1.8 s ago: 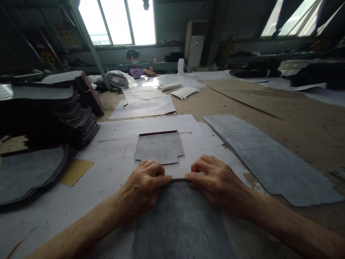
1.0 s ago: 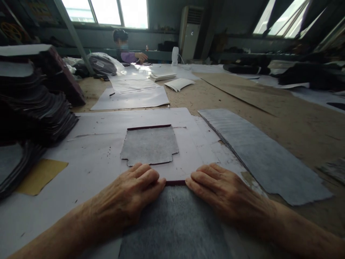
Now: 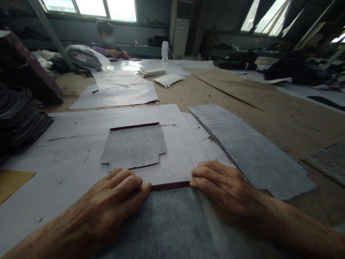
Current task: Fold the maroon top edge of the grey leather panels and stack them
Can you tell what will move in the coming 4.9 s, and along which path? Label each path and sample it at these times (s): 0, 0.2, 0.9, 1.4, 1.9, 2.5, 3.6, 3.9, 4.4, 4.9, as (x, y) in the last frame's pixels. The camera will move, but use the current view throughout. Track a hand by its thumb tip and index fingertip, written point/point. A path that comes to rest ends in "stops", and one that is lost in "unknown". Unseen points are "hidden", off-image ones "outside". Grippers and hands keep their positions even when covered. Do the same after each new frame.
grey leather panel with maroon edge: (162, 230) (161, 233) (150, 244) (142, 246) (141, 245) (141, 231) (140, 237) (143, 225) (136, 205) (138, 148)
left hand: (134, 197)/(155, 188) (133, 197)/(155, 188) (137, 201)/(149, 193) (123, 194)/(141, 193) (108, 199)/(127, 192) (84, 217)/(103, 218) (90, 219)/(104, 219) (114, 192)/(126, 177) (90, 184)/(98, 190) (117, 124)/(121, 128)
right hand: (203, 183)/(191, 187) (205, 186)/(192, 190) (170, 200)/(155, 196) (156, 193)/(145, 195) (147, 199)/(140, 197) (139, 196)/(119, 193) (139, 186)/(129, 187) (143, 189)/(137, 198) (164, 171)/(166, 182) (154, 120)/(155, 123)

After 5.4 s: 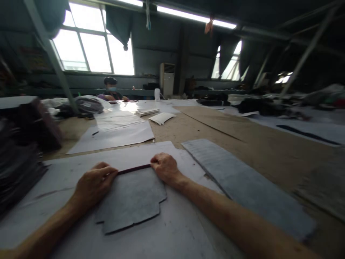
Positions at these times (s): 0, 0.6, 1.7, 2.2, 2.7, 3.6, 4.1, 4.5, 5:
grey leather panel with maroon edge: (267, 201) (273, 205) hidden hidden outside outside outside outside outside
left hand: (119, 171)/(119, 174) (126, 194)/(130, 176) (275, 226)/(257, 198) outside outside outside outside outside outside
right hand: (150, 162)/(153, 161) (242, 180)/(230, 178) unknown

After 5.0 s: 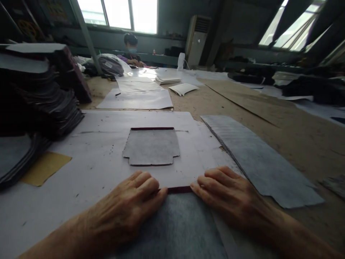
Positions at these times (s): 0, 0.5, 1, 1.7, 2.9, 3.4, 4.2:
grey leather panel with maroon edge: (175, 232) (176, 230) (173, 234) (161, 242) (155, 230) (156, 236) (158, 204)
left hand: (155, 200)/(171, 195) (155, 198)/(173, 193) (152, 200)/(173, 196) (128, 194)/(149, 190) (110, 237)/(131, 223) (111, 248)/(133, 223) unknown
right hand: (208, 195)/(194, 190) (212, 196)/(194, 188) (221, 178)/(206, 178) (181, 202)/(162, 192) (160, 200)/(131, 191) (157, 188)/(130, 187) (188, 182)/(188, 194)

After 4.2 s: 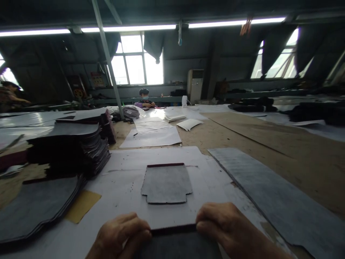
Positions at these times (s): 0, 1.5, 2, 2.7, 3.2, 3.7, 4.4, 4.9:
grey leather panel with maroon edge: (175, 246) (167, 182) stops
grey leather panel with maroon edge: (302, 219) (302, 219) (314, 226) (311, 220) (265, 243) outside outside outside
right hand: (201, 221)/(201, 234) (210, 173)/(207, 171) (273, 209)/(273, 212) (274, 195)/(280, 206) (206, 180)/(204, 174) outside (209, 225)/(204, 216) (217, 225)/(205, 225)

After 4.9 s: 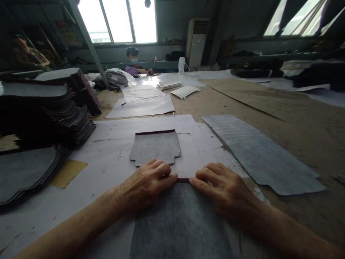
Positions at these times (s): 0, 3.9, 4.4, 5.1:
grey leather panel with maroon edge: (179, 224) (175, 217) (161, 224) (159, 209)
left hand: (167, 180)/(179, 178) (154, 185)/(165, 182) (140, 187)/(153, 184) (131, 191)/(138, 197)
right hand: (203, 183)/(192, 183) (166, 194)/(164, 191) (169, 187)/(159, 186) (160, 182)/(145, 179)

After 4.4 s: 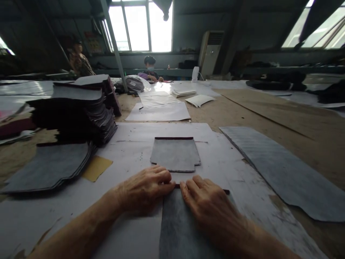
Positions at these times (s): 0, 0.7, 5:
grey leather panel with maroon edge: (191, 230) (192, 217) (177, 175)
left hand: (164, 191)/(176, 190) (156, 194)/(162, 200) (152, 150)/(146, 164)
right hand: (192, 194)/(181, 192) (184, 188)/(168, 183) unknown

